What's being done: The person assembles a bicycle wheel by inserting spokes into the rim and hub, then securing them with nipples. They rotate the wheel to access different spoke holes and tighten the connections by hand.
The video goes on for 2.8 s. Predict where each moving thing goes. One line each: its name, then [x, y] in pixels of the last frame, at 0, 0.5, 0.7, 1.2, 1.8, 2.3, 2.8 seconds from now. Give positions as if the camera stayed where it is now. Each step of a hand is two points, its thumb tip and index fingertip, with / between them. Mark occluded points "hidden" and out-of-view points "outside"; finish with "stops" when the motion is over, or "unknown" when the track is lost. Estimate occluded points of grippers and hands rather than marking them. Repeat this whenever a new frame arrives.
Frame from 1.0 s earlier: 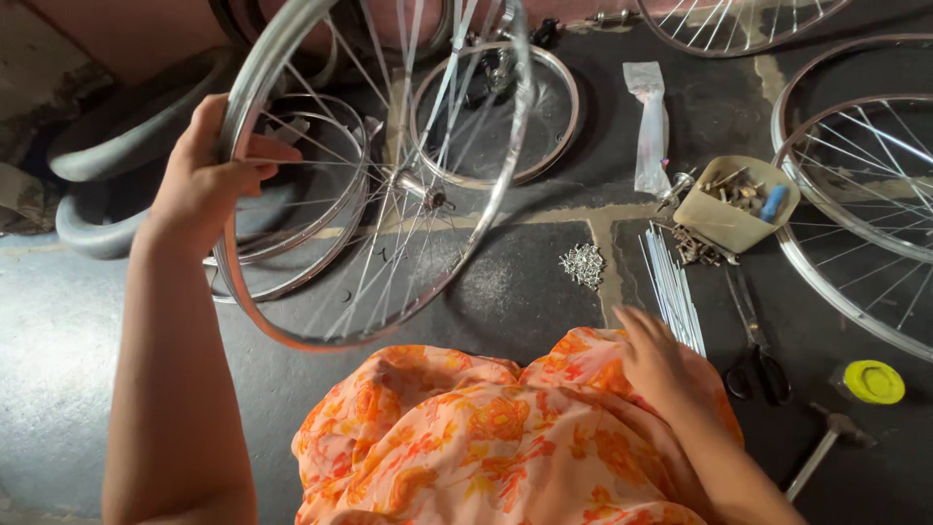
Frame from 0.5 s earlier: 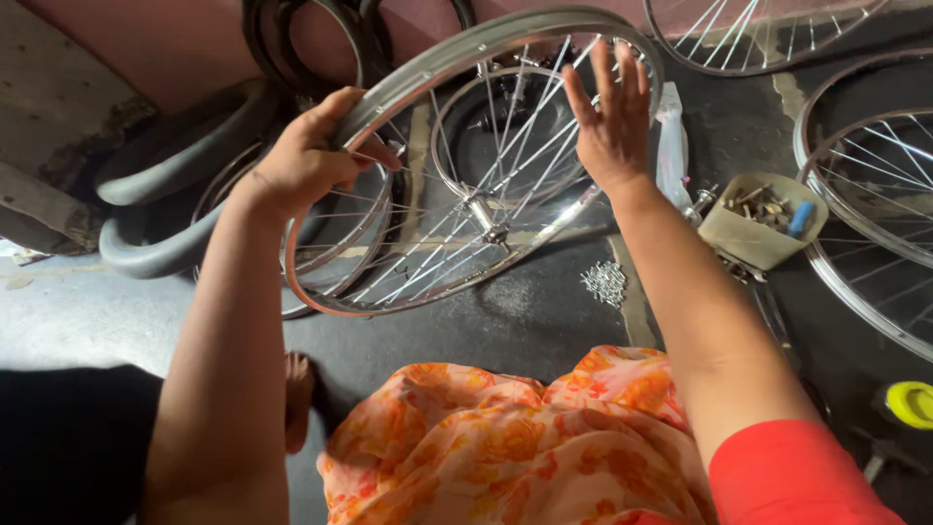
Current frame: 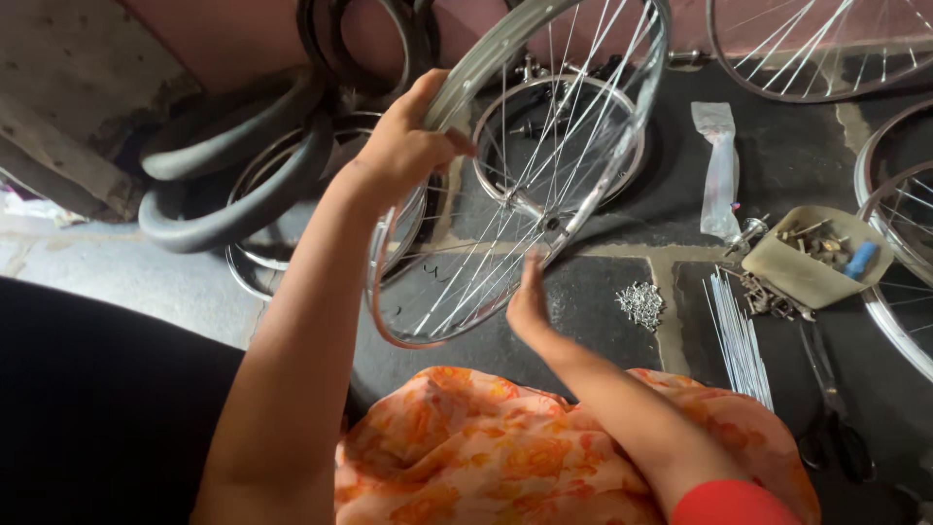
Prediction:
silver spoked bicycle wheel: [518, 178] [490, 195] [502, 194] [501, 204] [533, 228] [541, 222] [561, 197]
left hand: [450, 150]/[467, 74] [479, 186]/[462, 99] [490, 193]/[476, 96] [475, 183]/[455, 80] [566, 201]/[490, 124] [598, 249]/[519, 186] [442, 471]/[431, 439]
right hand: [515, 286]/[536, 237] [590, 106]/[596, 19] [552, 120]/[550, 18] [548, 324]/[504, 315] [530, 411]/[575, 327] [555, 383]/[566, 342] [607, 332]/[627, 273]

